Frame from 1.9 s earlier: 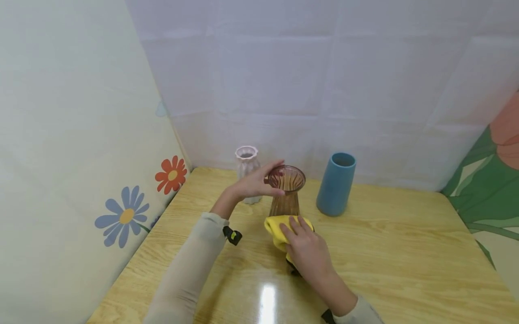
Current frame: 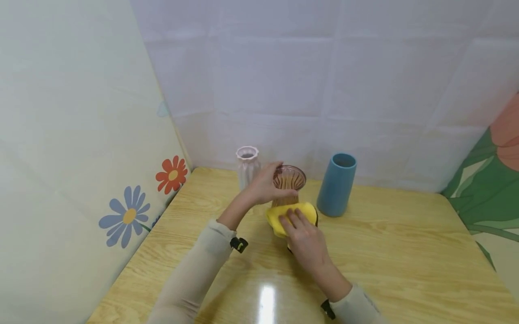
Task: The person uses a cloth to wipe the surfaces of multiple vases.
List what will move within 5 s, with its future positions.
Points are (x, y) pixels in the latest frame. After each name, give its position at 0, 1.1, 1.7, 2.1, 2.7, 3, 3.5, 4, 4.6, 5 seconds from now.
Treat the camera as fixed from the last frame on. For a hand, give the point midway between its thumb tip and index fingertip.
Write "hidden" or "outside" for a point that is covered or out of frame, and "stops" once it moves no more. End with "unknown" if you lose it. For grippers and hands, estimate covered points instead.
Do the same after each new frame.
yellow cleaning cloth: (291, 220) (289, 229) (293, 214) (293, 210) (292, 217) (289, 223) (287, 229) (288, 232) (294, 232) (299, 210)
right hand: (277, 224) (273, 236) (283, 218) (279, 212) (276, 223) (273, 229) (270, 237) (269, 241) (285, 230) (289, 213)

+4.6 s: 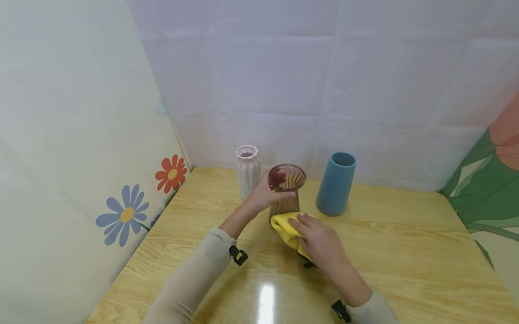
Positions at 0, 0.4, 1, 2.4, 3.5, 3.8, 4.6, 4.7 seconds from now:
yellow cleaning cloth: (293, 230) (297, 209) (295, 211) (293, 228) (296, 225) (297, 209) (294, 210) (294, 212)
right hand: (284, 228) (288, 212) (279, 217) (274, 237) (287, 226) (287, 211) (281, 216) (281, 218)

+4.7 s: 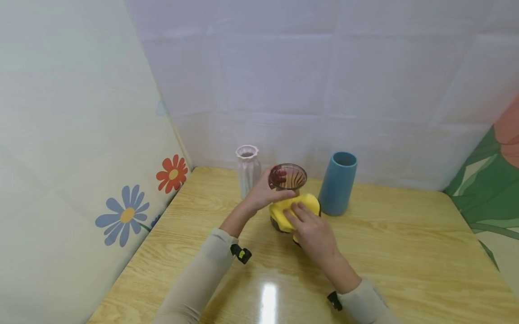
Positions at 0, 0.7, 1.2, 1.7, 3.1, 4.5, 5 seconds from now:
yellow cleaning cloth: (294, 212) (293, 219) (292, 225) (293, 231) (300, 208) (295, 227) (295, 229)
right hand: (281, 218) (279, 225) (277, 231) (275, 238) (285, 212) (278, 233) (278, 235)

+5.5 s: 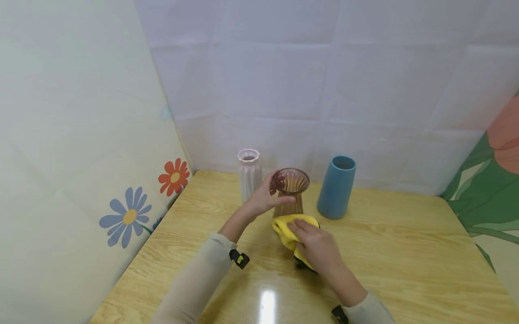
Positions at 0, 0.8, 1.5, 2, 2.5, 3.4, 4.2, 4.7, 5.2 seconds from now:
yellow cleaning cloth: (295, 232) (298, 208) (297, 219) (296, 228) (294, 232) (301, 219) (300, 210) (298, 219) (297, 226)
right hand: (283, 232) (285, 213) (282, 224) (279, 232) (276, 238) (293, 221) (288, 216) (283, 225) (281, 232)

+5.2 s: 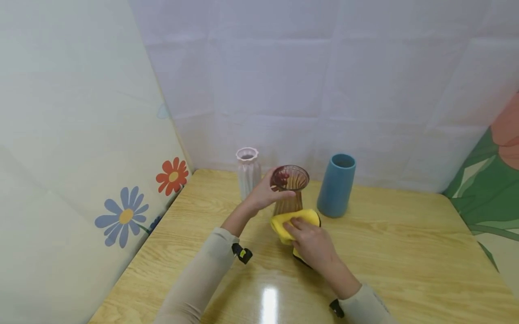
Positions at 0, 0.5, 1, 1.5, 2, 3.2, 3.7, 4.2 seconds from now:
purple ribbed glass vase: (289, 201) (288, 200) (287, 197) (286, 193) (284, 191) (288, 184) (287, 182) (288, 180)
yellow cleaning cloth: (295, 226) (295, 229) (297, 230) (301, 230) (314, 226) (338, 213) (349, 208) (357, 208)
left hand: (281, 179) (281, 179) (278, 175) (278, 172) (277, 170) (277, 163) (277, 160) (276, 157)
right hand: (279, 231) (278, 236) (285, 234) (296, 232) (308, 231) (331, 220) (345, 216) (352, 216)

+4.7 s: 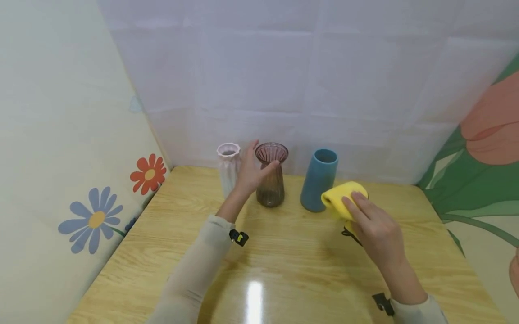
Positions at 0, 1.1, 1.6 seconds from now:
yellow cleaning cloth: (345, 200) (347, 187) (342, 183)
left hand: (259, 150) (304, 159) (307, 156)
right hand: (339, 208) (343, 190) (339, 186)

